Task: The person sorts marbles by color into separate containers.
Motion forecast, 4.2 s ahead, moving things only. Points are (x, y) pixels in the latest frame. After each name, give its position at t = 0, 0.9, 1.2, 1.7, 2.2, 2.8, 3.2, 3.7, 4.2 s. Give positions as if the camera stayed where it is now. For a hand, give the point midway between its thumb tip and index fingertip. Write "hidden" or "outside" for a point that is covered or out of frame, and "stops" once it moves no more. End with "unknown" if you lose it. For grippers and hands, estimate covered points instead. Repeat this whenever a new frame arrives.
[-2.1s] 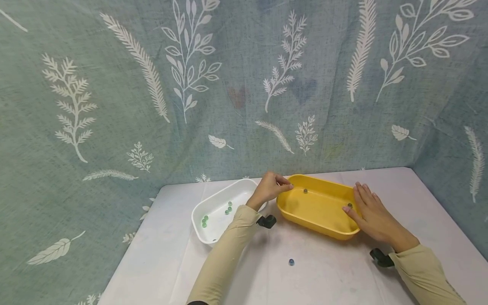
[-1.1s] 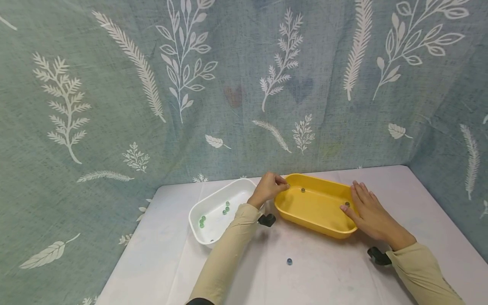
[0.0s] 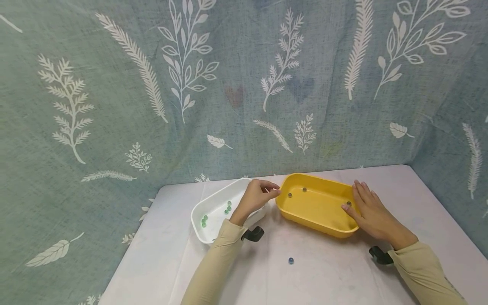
blue glass marble: (291, 260) (291, 260) (291, 260) (291, 260) (291, 260) (290, 260) (289, 259) (285, 251) (281, 243)
left hand: (271, 191) (269, 224) (271, 230) (276, 241) (279, 255) (281, 263) (280, 260) (276, 253) (272, 245)

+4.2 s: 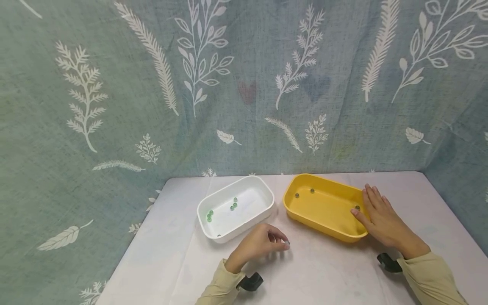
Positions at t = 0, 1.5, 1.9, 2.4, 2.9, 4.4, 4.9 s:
blue glass marble: (287, 243) (286, 205) (288, 200) (289, 192) (295, 188) stops
left hand: (279, 245) (277, 206) (278, 201) (281, 193) (286, 190) stops

